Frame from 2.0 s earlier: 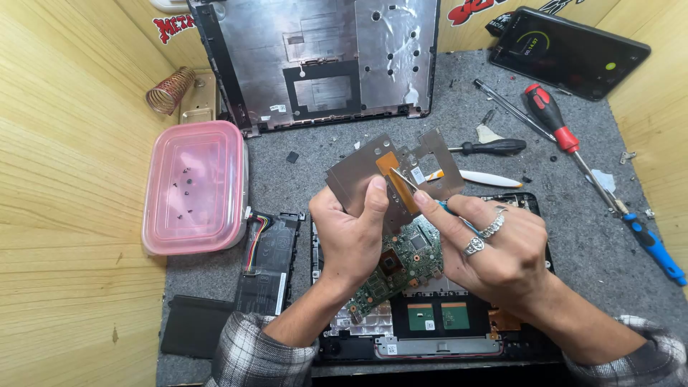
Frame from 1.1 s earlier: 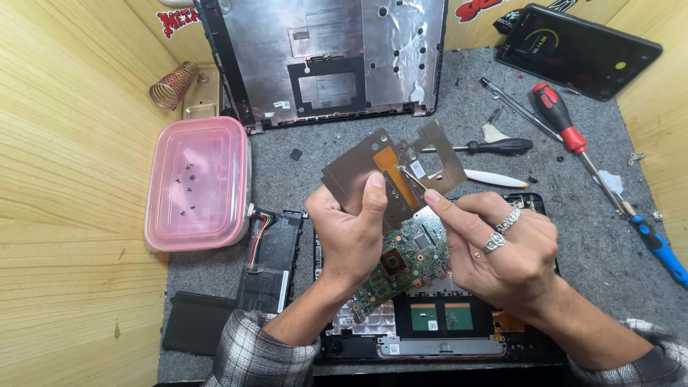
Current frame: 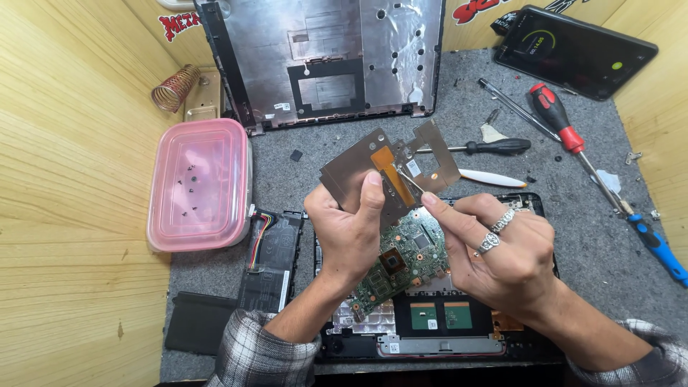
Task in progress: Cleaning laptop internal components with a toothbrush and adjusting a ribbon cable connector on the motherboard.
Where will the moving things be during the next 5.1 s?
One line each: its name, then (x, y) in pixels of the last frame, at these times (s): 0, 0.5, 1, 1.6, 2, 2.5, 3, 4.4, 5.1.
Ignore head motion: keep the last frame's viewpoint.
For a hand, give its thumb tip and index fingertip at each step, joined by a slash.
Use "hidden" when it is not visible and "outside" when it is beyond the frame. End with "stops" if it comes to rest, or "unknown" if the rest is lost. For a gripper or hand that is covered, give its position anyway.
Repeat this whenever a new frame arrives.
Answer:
metal heatsink plate with orange strip: (392, 172) (396, 174) (397, 174) (398, 174) (397, 174) (396, 173) (396, 174) (402, 184) (401, 185)
small teal screwdriver: (420, 190) (423, 190) (422, 192) (424, 190) (423, 190) (420, 192) (425, 187) (487, 176) (486, 177)
left hand: (375, 174)/(389, 170) (379, 176)/(391, 171) (381, 175)/(393, 177) (383, 177)/(397, 172) (382, 177)/(396, 174) (379, 176)/(393, 175) (382, 178)/(394, 191) (389, 178)/(397, 176) (389, 177)/(398, 180)
right hand: (449, 212)/(427, 198) (449, 215)/(429, 196) (446, 216)/(428, 197) (449, 213)/(431, 194) (447, 214)/(429, 195) (446, 214)/(426, 196) (451, 210)/(432, 193) (473, 174)/(457, 169) (473, 174)/(455, 170)

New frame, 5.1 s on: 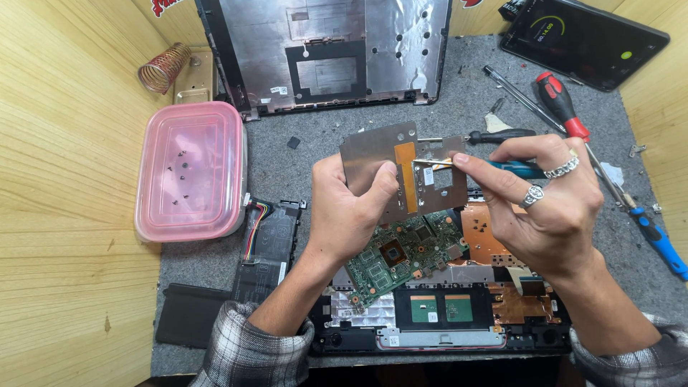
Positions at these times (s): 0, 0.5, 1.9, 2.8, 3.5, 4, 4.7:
metal heatsink plate with orange strip: (404, 173) (394, 168) (390, 166) (397, 168) (401, 172) (397, 171) (381, 159)
small teal screwdriver: (492, 166) (478, 174) (476, 177) (480, 175) (486, 169) (479, 178) (466, 190)
left hand: (392, 165)/(401, 168) (378, 159)/(384, 172) (377, 156)/(380, 167) (384, 159)/(392, 162) (389, 163)/(387, 178) (383, 160)/(388, 165) (367, 147)/(372, 155)
right hand: (478, 163)/(461, 158) (473, 176)/(447, 172) (478, 176)/(444, 172) (487, 177)/(450, 170) (485, 169)/(455, 162) (486, 179)/(448, 176) (464, 184)/(435, 191)

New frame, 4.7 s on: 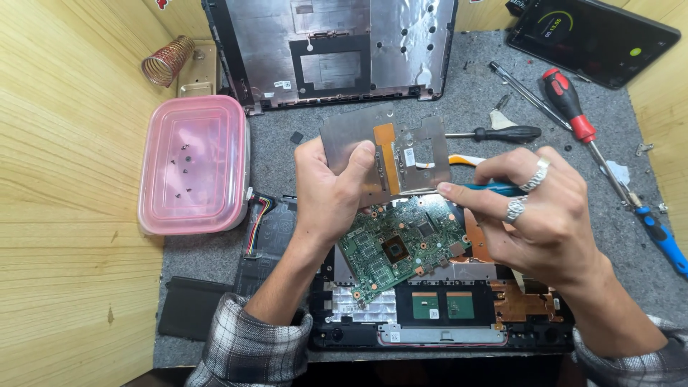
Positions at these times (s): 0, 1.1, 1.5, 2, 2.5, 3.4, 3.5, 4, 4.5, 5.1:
metal heatsink plate with orange strip: (386, 155) (406, 141) (405, 155) (413, 167) (405, 159) (389, 142) (375, 135) (377, 133) (374, 140) (385, 144)
small teal screwdriver: (472, 187) (469, 167) (468, 191) (529, 146) (504, 161) (515, 151) (516, 150) (521, 146) stops
orange and white toothbrush: (469, 160) (469, 160) (469, 160) (469, 160) (469, 160) (464, 153) (501, 123) (449, 161) (449, 171) (455, 158)
left hand: (371, 143)/(377, 150) (400, 148)/(405, 141) (398, 151)/(404, 149) (396, 158)/(395, 185) (388, 151)/(407, 143) (366, 134)/(370, 117) (355, 130)/(356, 116) (354, 133)/(371, 120) (347, 134)/(360, 112) (356, 143)/(381, 128)
right hand: (470, 182)/(440, 188) (466, 168)/(457, 145) (453, 185)/(448, 162) (524, 145)/(522, 123) (496, 155)/(491, 138) (473, 159)/(459, 144) (516, 131)/(501, 112) (482, 170)/(458, 156) (491, 171)/(459, 163) (484, 168)/(465, 148)

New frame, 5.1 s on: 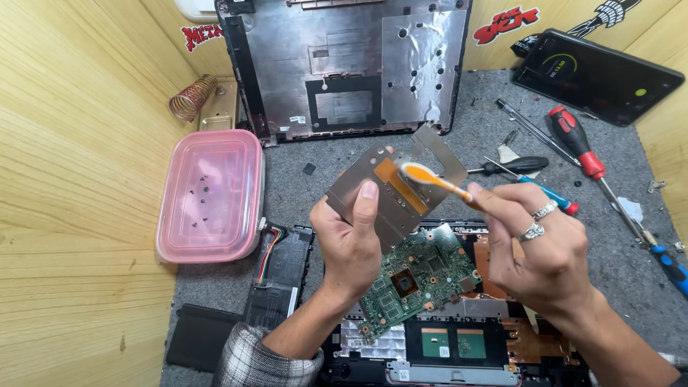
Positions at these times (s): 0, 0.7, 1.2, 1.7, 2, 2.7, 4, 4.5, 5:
metal heatsink plate with orange strip: (397, 185) (401, 191) (454, 197) (463, 184) (453, 194) (419, 218) stops
orange and white toothbrush: (466, 196) (455, 202) (559, 183) (600, 180) (569, 189) (500, 197) (444, 221) (437, 246) (478, 196)
left hand: (369, 185)/(393, 169) (373, 189)/(398, 208) (408, 235)/(435, 228) (384, 202)/(395, 137) (428, 206)/(430, 192) (469, 275)/(401, 133) (443, 304)/(409, 149) (430, 307)/(404, 146) (424, 307)/(414, 145)
right hand: (494, 208)/(475, 189) (479, 215)/(462, 194) (528, 220)/(480, 192) (512, 197)/(496, 202) (494, 201)/(476, 200) (458, 219)/(466, 244) (469, 233)/(444, 215) (468, 253)/(437, 239) (487, 203)/(484, 185)

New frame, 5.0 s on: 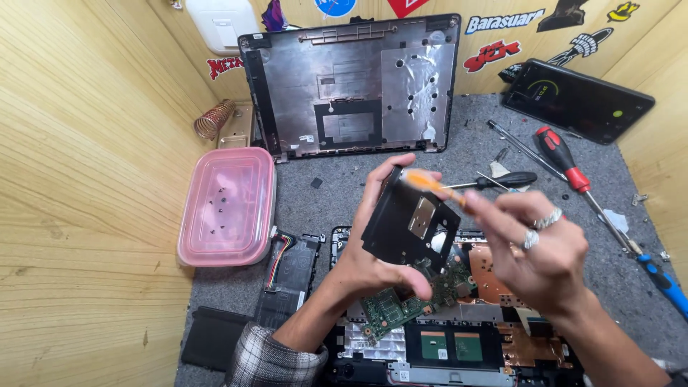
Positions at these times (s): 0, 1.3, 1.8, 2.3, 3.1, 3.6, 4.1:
metal heatsink plate with orange strip: (411, 220) (404, 206) (404, 204) (393, 189) stops
orange and white toothbrush: (466, 202) (448, 238) (503, 192) (501, 178) (497, 191) (474, 212) (450, 231)
left hand: (417, 295)/(409, 158) (413, 292)/(379, 155) (416, 285)/(375, 153) (425, 250)/(356, 146) (423, 240)/(357, 145) (408, 238)/(354, 148) (436, 254)/(356, 158)
right hand: (478, 211)/(473, 194) (476, 239)/(461, 231) (513, 196)/(512, 190) (511, 186)/(506, 170) (509, 197)/(494, 185) (492, 217)/(480, 200) (461, 236)/(452, 219)

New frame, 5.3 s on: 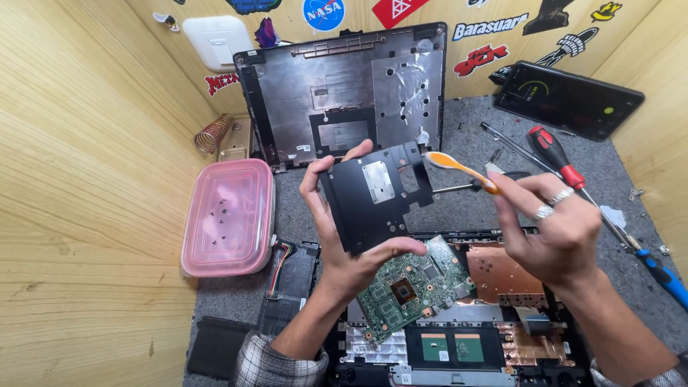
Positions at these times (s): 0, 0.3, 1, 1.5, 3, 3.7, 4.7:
metal heatsink plate with orange strip: (375, 195) (386, 204) (362, 196) (369, 197) (386, 225) (401, 231) (432, 217)
orange and white toothbrush: (488, 185) (456, 202) (481, 186) (430, 245) (449, 223) (453, 232) (508, 263)
left hand: (421, 252)/(336, 161) (430, 281)/(350, 169) (419, 263)/(318, 177) (425, 263)/(329, 183) (331, 213)/(384, 157) (395, 240)/(400, 173) (390, 219)/(392, 149)
right hand: (504, 191)/(493, 172) (469, 211)/(460, 193) (491, 195)/(481, 180) (453, 248)/(431, 233) (457, 228)/(444, 205) (444, 252)/(437, 251) (471, 249)/(479, 222)

